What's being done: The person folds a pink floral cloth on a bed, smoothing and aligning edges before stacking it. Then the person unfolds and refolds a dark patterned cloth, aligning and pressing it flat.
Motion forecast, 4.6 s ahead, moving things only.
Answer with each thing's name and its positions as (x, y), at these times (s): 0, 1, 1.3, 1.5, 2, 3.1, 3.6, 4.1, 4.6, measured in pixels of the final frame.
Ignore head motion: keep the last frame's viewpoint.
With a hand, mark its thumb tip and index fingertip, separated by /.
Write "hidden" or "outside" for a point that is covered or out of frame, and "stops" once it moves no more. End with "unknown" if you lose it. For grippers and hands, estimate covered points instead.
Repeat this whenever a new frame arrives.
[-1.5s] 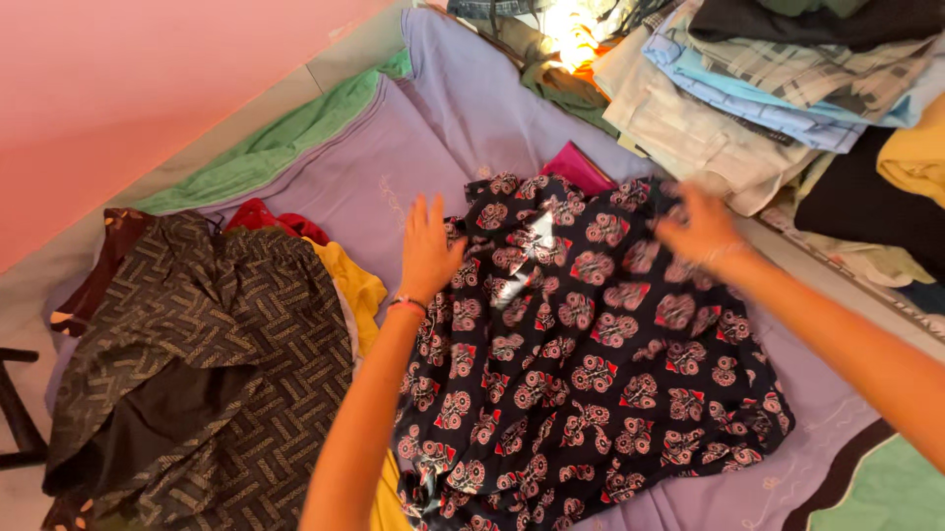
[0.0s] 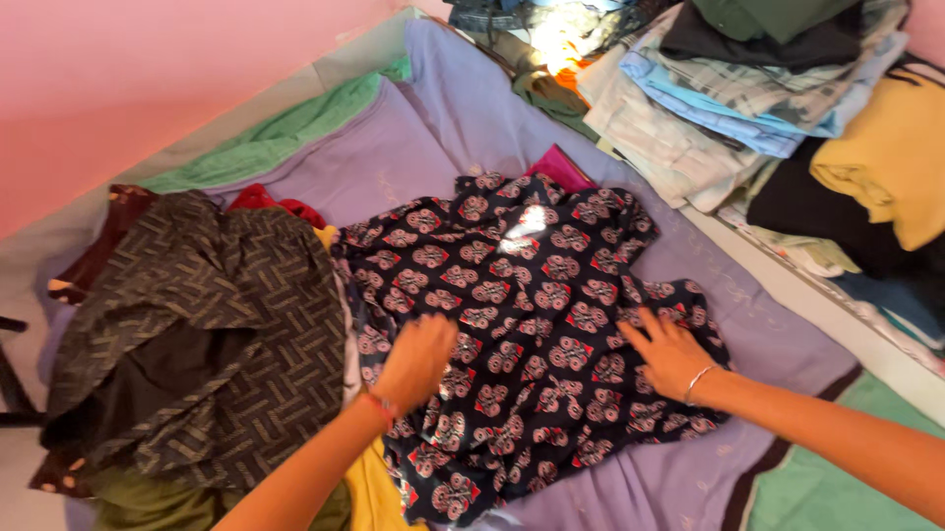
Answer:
navy garment with red and white floral print: (524, 332) (535, 347) (544, 350) (543, 348) (532, 336) (531, 334) (525, 322) (526, 318) (514, 321)
left hand: (434, 357)/(439, 342) (447, 498)/(449, 489) (485, 513)/(435, 491) (444, 515)/(423, 487) (475, 496)/(493, 464) (454, 443)/(455, 418) (467, 467)/(467, 454) (402, 329)/(402, 301) (402, 350)/(393, 342)
right hand: (647, 369)/(623, 320) (704, 455)/(710, 446) (692, 447)/(727, 442) (747, 457)/(775, 443) (712, 336)/(697, 307) (733, 378)/(735, 358) (721, 360)/(712, 359) (687, 291)/(684, 265) (653, 355)/(638, 325)

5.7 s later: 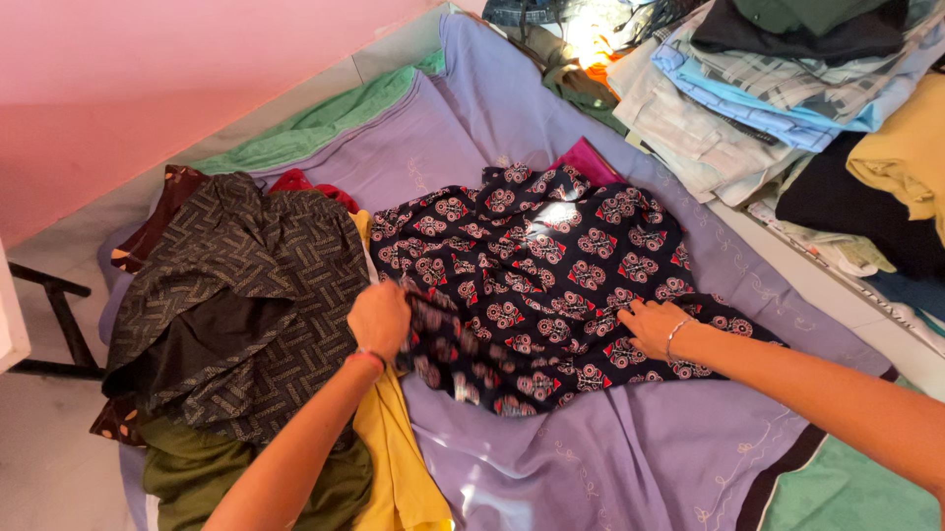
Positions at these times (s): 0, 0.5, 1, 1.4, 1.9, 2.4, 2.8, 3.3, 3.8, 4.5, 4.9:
navy garment with red and white floral print: (539, 292) (541, 287) (543, 286) (536, 305) (533, 320) (531, 320) (530, 319) (529, 322) (529, 328) (544, 331) (556, 326)
left hand: (401, 288)/(392, 298) (416, 319)/(396, 296) (416, 326)/(422, 322) (367, 411)/(354, 402) (427, 359)/(418, 346) (391, 348)/(380, 345) (424, 347)/(429, 327) (388, 311)/(386, 302) (419, 278)/(411, 264) (403, 251)/(398, 241) (420, 289)/(426, 274)
right hand: (632, 344)/(625, 316) (628, 344)/(620, 320) (628, 378)/(608, 360) (662, 403)/(653, 393) (612, 373)/(617, 371) (596, 366)/(590, 337) (578, 358)/(575, 347) (568, 328)/(572, 323) (570, 260)/(579, 255) (573, 189)/(575, 176) (662, 161)/(670, 149)

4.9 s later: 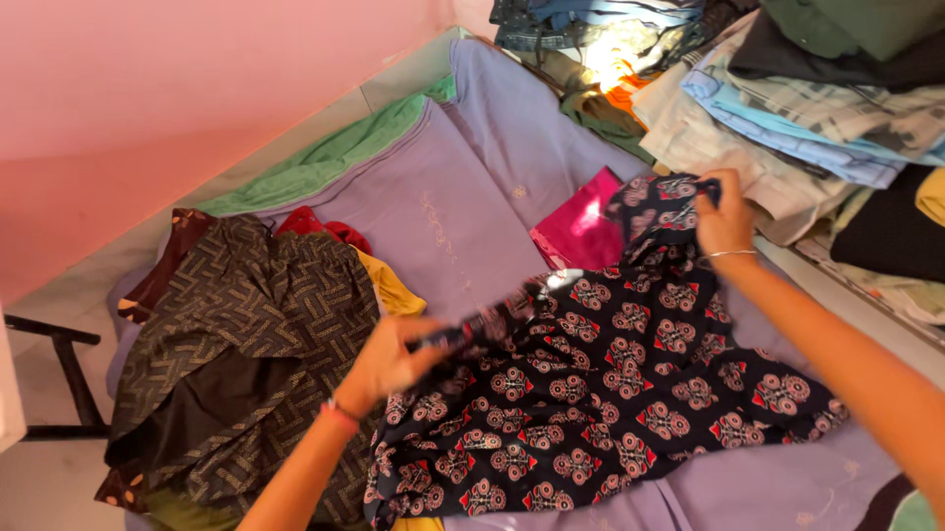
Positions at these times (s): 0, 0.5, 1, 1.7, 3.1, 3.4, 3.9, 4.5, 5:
navy garment with red and white floral print: (591, 381) (611, 405) (587, 412) (570, 412) (614, 398) (595, 408) stops
left hand: (445, 348)/(451, 330) (479, 513)/(501, 466) (434, 413)/(413, 424) (384, 374)/(363, 372) (483, 440)/(495, 425) (479, 482)/(503, 457) (493, 481)/(500, 457) (472, 357)/(456, 345) (488, 361)/(494, 332)
right hand: (699, 195)/(708, 182) (759, 250)/(749, 248) (695, 353)/(683, 335) (736, 398)/(727, 380) (800, 217)/(788, 221) (786, 332)/(804, 315) (790, 363)/(786, 356) (752, 306)/(752, 298) (754, 367)/(783, 344)

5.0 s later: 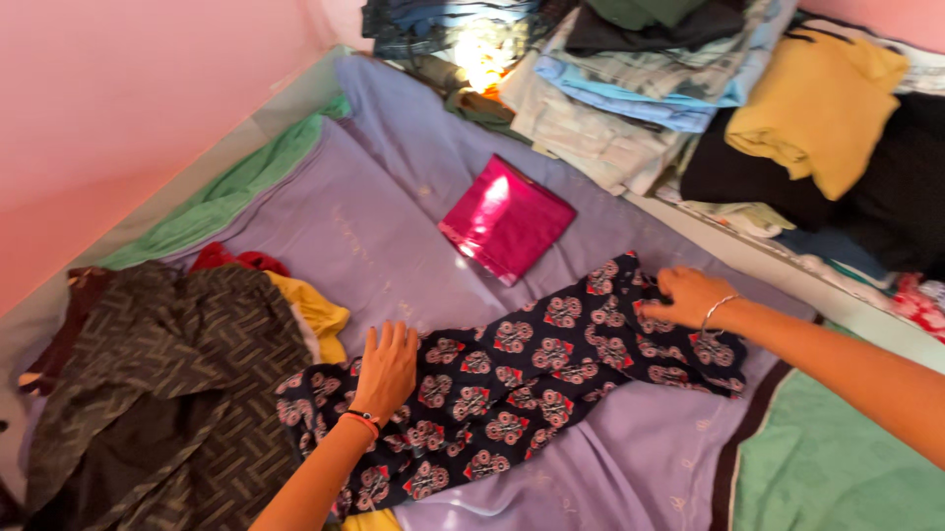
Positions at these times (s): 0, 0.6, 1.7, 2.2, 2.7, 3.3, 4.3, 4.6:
navy garment with red and white floral print: (509, 383) (502, 371) (506, 382) (495, 386) (505, 383) (507, 377) (506, 379) (544, 354)
left hand: (409, 357)/(408, 329) (563, 364)/(572, 349) (482, 338)/(489, 340) (447, 373)/(444, 372) (458, 390)/(430, 390) (520, 412)/(517, 356) (523, 419)/(523, 361) (525, 422)/(524, 365)
right hand: (644, 314)/(667, 289) (703, 301)/(714, 302) (586, 328)/(594, 311) (600, 302)/(600, 289) (588, 346)/(571, 312) (622, 296)/(650, 266) (628, 297)/(642, 282) (674, 275)/(694, 260)

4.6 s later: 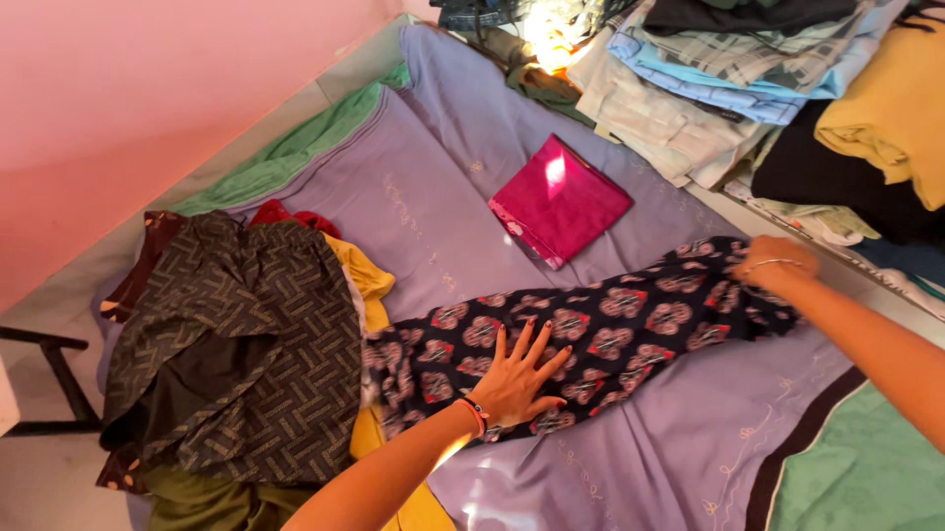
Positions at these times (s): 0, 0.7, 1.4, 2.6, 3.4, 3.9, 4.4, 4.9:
navy garment with red and white floral print: (583, 342) (606, 334) (600, 336) (597, 340) (587, 334) stops
left hand: (564, 403)/(567, 347) (419, 366)/(405, 346) (386, 325)/(387, 317) (399, 376)/(407, 385) (466, 366)/(472, 325) (435, 381)/(408, 338) (482, 352)/(467, 312) (431, 364)/(418, 323)
right hand: (734, 273)/(758, 259) (568, 376)/(530, 346) (464, 410)/(425, 396) (450, 450)/(409, 435) (522, 363)/(508, 323) (507, 370)/(499, 322) (486, 351)/(471, 309) (492, 345)/(490, 296)

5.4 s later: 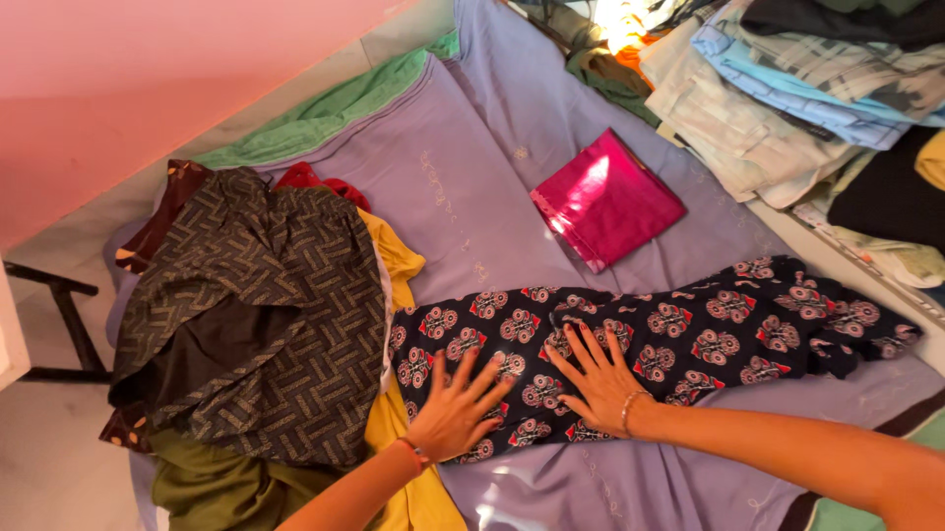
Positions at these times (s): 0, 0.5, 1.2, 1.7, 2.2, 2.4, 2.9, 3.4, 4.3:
navy garment with red and white floral print: (635, 351) (635, 351) (635, 351) (635, 351) (635, 351) (635, 351) (635, 351) (612, 358) (569, 360)
left hand: (498, 423)/(511, 377) (522, 418)/(534, 366) (647, 373)/(646, 314) (648, 370)/(648, 314) (661, 348)/(656, 305) (660, 338)/(652, 297) (564, 323)/(548, 289) (653, 346)/(639, 309) (593, 307)/(643, 295)
right hand: (560, 399)/(550, 346) (612, 349)/(610, 301) (702, 320)/(713, 277) (777, 301)/(793, 260) (663, 328)/(661, 289) (687, 327)/(685, 287) (760, 313)/(772, 270) (795, 336)/(843, 345) (631, 363)/(636, 345)

